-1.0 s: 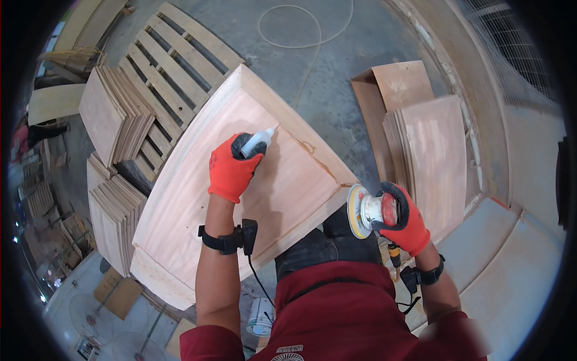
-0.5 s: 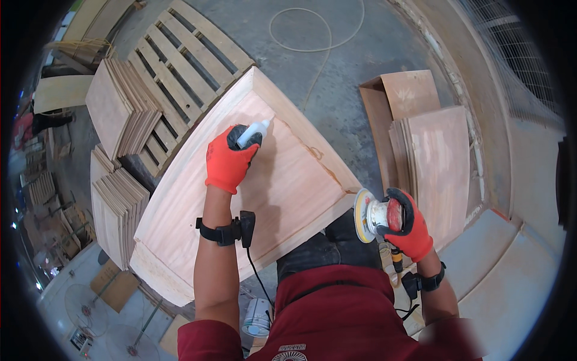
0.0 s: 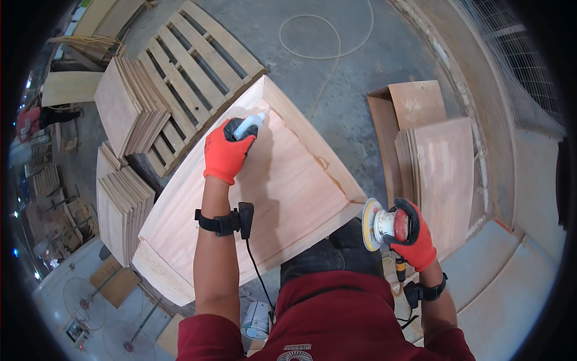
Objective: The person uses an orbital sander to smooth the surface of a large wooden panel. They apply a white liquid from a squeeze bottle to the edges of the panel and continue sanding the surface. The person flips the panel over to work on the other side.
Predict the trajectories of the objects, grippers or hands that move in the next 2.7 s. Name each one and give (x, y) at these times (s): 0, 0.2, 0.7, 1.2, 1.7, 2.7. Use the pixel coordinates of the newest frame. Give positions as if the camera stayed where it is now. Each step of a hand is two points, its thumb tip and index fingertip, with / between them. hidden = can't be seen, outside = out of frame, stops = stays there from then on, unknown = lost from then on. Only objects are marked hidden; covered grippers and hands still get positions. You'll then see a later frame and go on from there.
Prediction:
white squeeze bottle: (250, 125) (240, 122) (235, 109) (232, 111) (227, 122) (223, 126)
red and white orbital sander: (386, 225) (385, 226) (383, 230) (379, 234) (374, 237) (366, 243)
left hand: (252, 135)/(246, 127) (244, 131)/(238, 124) (236, 119)/(229, 111) (232, 123)/(224, 116) (227, 133)/(219, 124) (224, 136)/(216, 127)
right hand: (385, 242)/(400, 204) (385, 243)/(400, 205) (381, 247)/(398, 210) (377, 252)/(394, 215) (372, 254)/(390, 217) (366, 260)/(384, 224)

